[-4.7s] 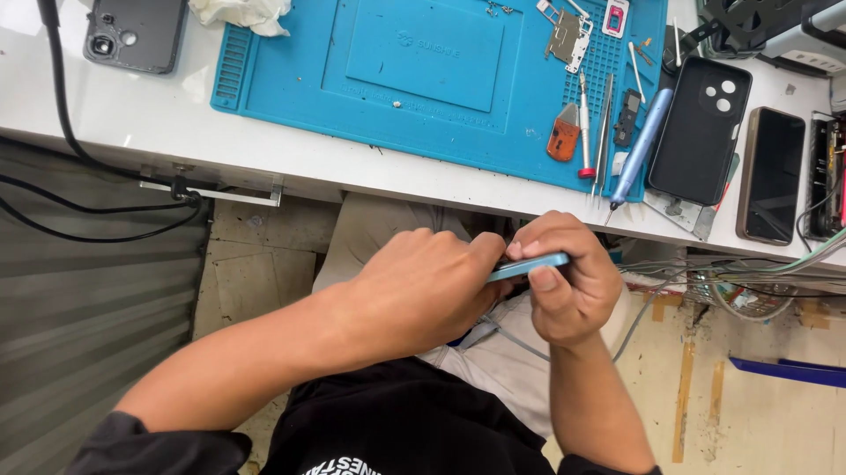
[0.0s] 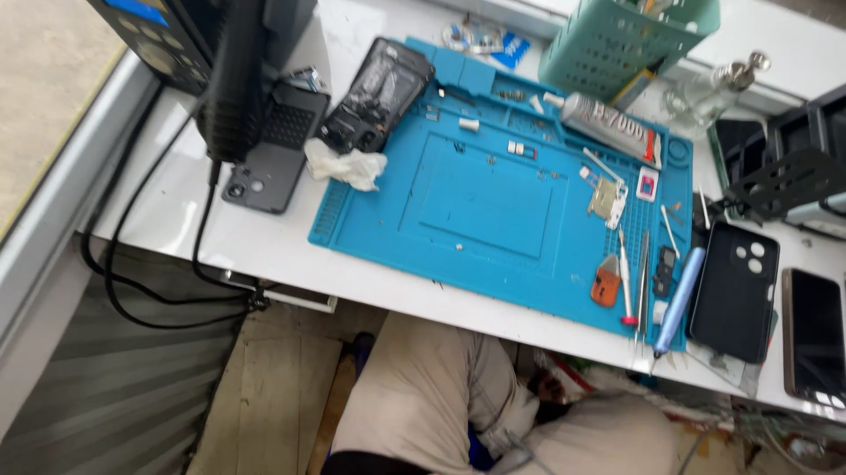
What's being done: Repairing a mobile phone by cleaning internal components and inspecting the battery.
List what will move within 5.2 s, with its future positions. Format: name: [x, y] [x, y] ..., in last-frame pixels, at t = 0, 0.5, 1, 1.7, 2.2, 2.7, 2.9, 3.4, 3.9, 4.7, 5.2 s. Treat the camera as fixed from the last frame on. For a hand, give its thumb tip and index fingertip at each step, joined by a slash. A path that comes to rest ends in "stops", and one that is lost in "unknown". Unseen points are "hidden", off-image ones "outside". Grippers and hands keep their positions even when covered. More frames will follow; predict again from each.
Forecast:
blue-edged smartphone with back cover removed: hidden hidden outside outside outside [469, 461] [452, 461] [430, 435] [379, 333] [364, 350] [363, 362]
crumpled white tissue: [345, 166] [345, 166] [345, 166] [345, 166] [345, 166] [345, 166] [339, 166] [464, 192] [389, 196] [370, 227] [390, 187]

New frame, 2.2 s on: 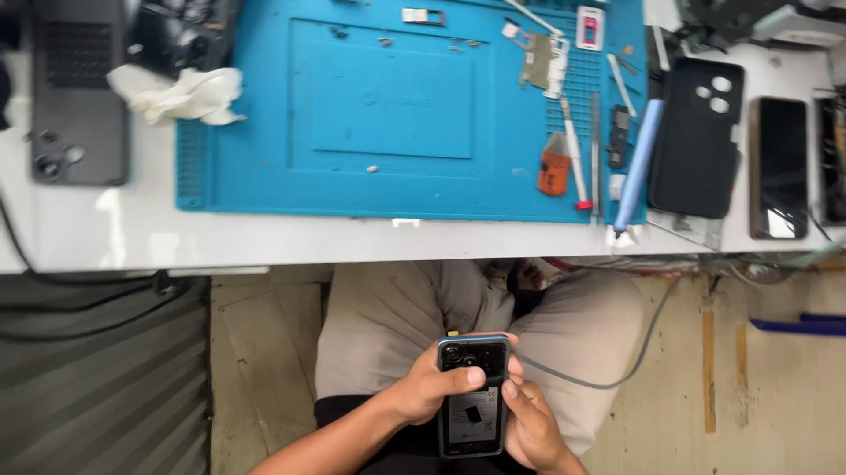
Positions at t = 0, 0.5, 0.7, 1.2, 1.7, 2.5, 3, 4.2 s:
blue-edged smartphone with back cover removed: [473, 396] [437, 378] [418, 386] [384, 375] [264, 302] [243, 334] [245, 350] [266, 373]
crumpled white tissue: [178, 95] [178, 95] [157, 75] [354, 73] [247, 104] [238, 157] [248, 89] [437, 57]
left hand: [477, 378]/[511, 341] [453, 369]/[474, 342] [441, 376]/[462, 361] [389, 370]/[436, 326] [242, 302]/[301, 216] [201, 342]/[283, 252] [206, 366]/[285, 271] [230, 384]/[309, 291]
right hand: [507, 388]/[478, 378] [218, 145]/[177, 111] [183, 100]/[157, 80] [367, 81]/[356, 72] [257, 115]/[251, 113] [264, 154]/[241, 160] [268, 99]/[250, 103] [445, 69]/[430, 54]

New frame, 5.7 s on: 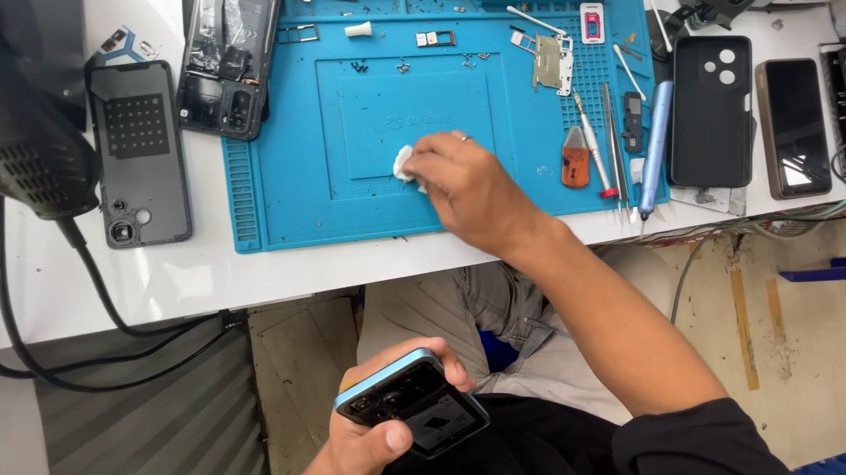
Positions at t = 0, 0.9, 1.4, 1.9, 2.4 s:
blue-edged smartphone with back cover removed: [414, 405] [428, 400] [459, 421] [456, 423] [440, 422]
crumpled white tissue: [406, 165] [500, 166] [511, 92] [518, 143] [500, 116]
left hand: [405, 429]/[440, 345] [443, 436]/[470, 355] [484, 459]/[508, 376] [478, 462]/[506, 383] [465, 463]/[493, 381]
right hand: [424, 175]/[403, 170] [518, 175]/[500, 165] [531, 99]/[512, 96] [538, 150]/[517, 143] [521, 125]/[501, 119]

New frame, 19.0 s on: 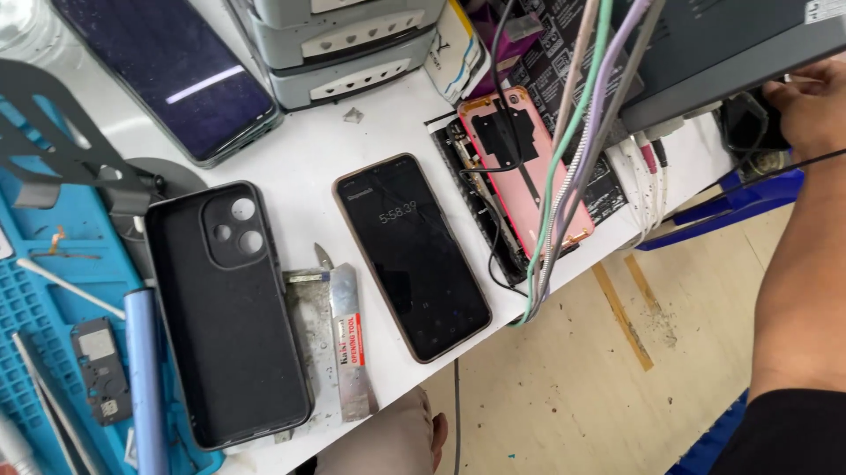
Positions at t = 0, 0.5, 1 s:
right hand: [777, 85]/[797, 69] [790, 97]/[798, 85] [766, 349]/[761, 332]

